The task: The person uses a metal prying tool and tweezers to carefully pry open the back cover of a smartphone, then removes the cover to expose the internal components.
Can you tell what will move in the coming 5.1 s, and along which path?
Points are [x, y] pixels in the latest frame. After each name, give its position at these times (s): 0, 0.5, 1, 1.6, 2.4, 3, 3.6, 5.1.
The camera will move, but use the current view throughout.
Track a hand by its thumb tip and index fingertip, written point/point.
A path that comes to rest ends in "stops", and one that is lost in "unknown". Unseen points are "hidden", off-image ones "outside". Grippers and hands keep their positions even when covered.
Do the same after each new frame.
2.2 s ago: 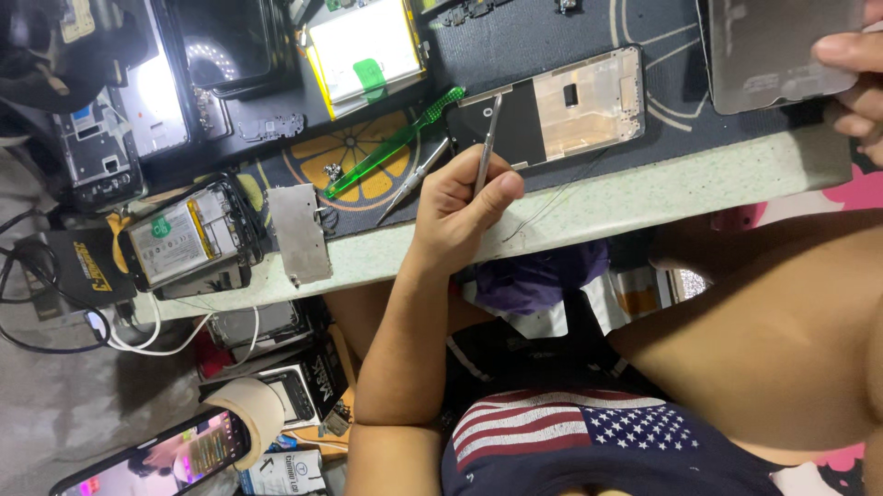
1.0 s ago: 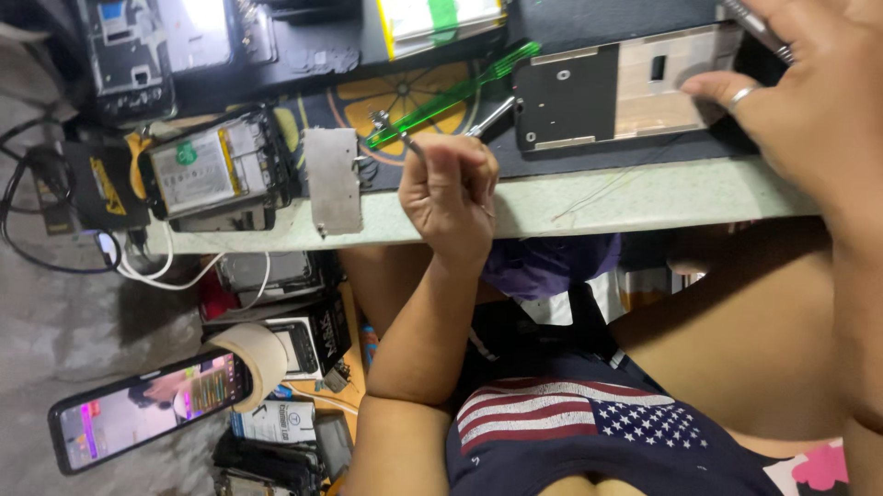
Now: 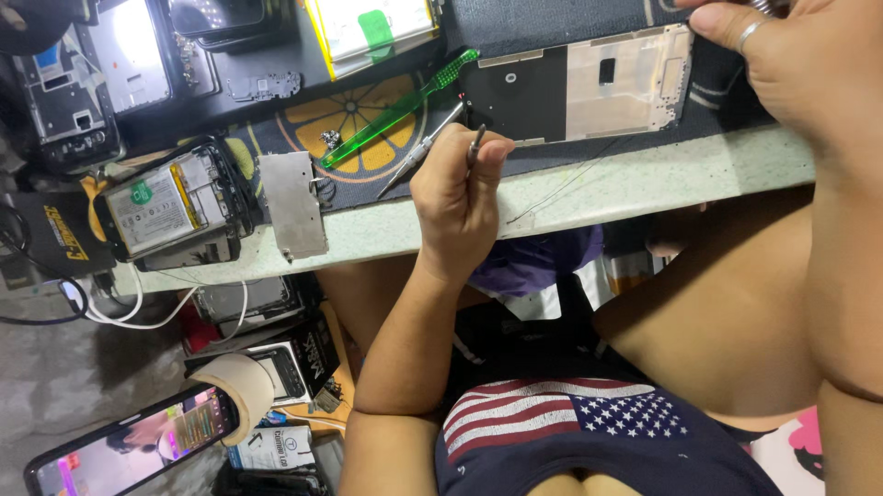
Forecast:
black and silver phone frame: [577, 90] [612, 84] [587, 69] [678, 72] [699, 61] [592, 138] [549, 138] [539, 137]
thin metal prying tool: [475, 146] [449, 151] [439, 191] [543, 234] [545, 240] [440, 246] [430, 230] hidden
metal craft knife with ribbed grip: [763, 7] hidden hidden hidden hidden [765, 47] [675, 68] outside
left hand: [504, 143]/[505, 147] [493, 127]/[467, 92] [493, 150]/[480, 146] [556, 170]/[557, 184] [550, 175]/[569, 167] [513, 248]/[502, 244] [484, 220]/[464, 197] outside
right hand: [717, 21]/[729, 35] outside/[762, 41] outside/[775, 31] outside/[806, 10] outside [701, 113]/[681, 86] [706, 106]/[679, 84] [641, 2]/outside

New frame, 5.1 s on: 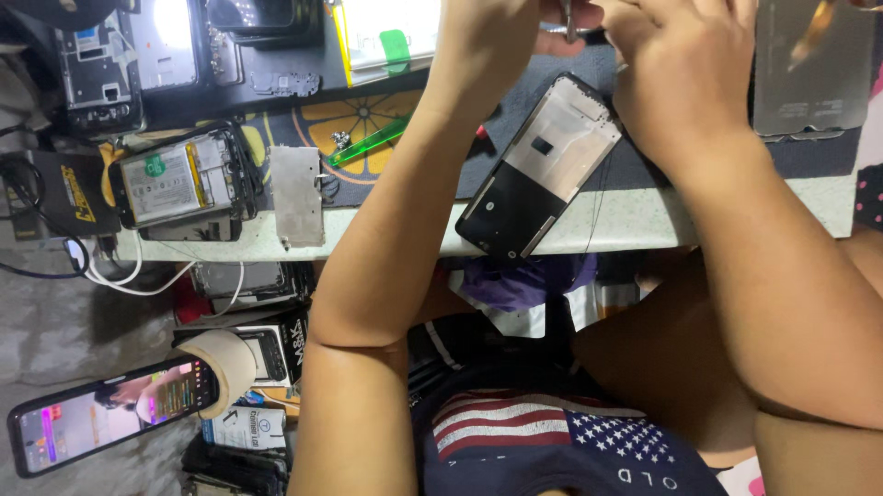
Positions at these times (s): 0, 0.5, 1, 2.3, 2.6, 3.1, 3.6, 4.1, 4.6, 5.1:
black and silver phone frame: [541, 168] [545, 161] [601, 184] [606, 190] [608, 191] [610, 193] stops
thin metal prying tool: hidden [366, 198] [423, 283] [456, 287] [456, 287] [454, 280] [444, 295] [444, 296] [442, 297] [441, 290]
left hand: outside [398, 200]/[371, 174] [450, 255]/[442, 248] [474, 265]/[470, 246] [472, 267]/[470, 246] [475, 263]/[468, 248] [475, 266]/[467, 256] [478, 264]/[473, 255] [476, 265]/[468, 257] [473, 260]/[467, 249]
right hand: [649, 57]/[614, 43] [543, 258]/[475, 192] [556, 274]/[521, 199] [555, 278]/[528, 198] [555, 277]/[528, 199] [564, 281]/[530, 201] [557, 283]/[528, 203] stops

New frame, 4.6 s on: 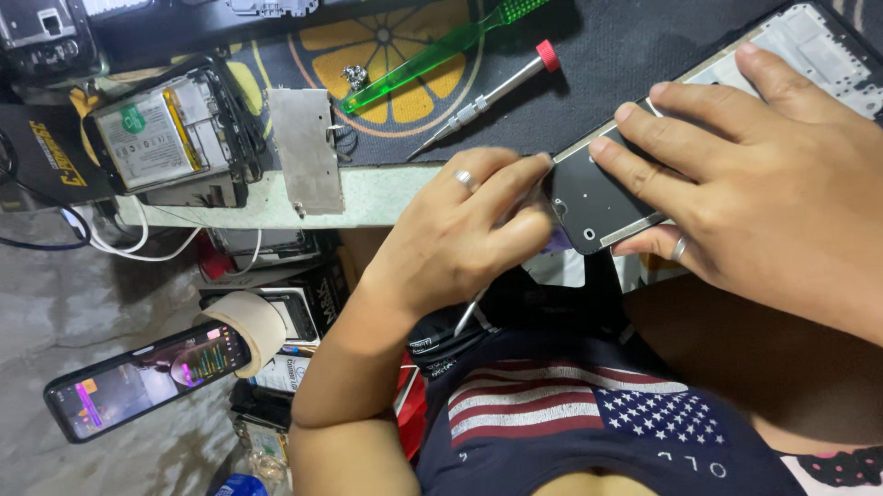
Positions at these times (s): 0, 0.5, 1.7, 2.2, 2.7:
thin metal prying tool: [494, 267] [493, 258] [483, 236] stops
left hand: [537, 224]/[529, 216] [533, 218]/[526, 206] [525, 201]/[516, 195] [531, 194]/[507, 193] [534, 194]/[515, 193]

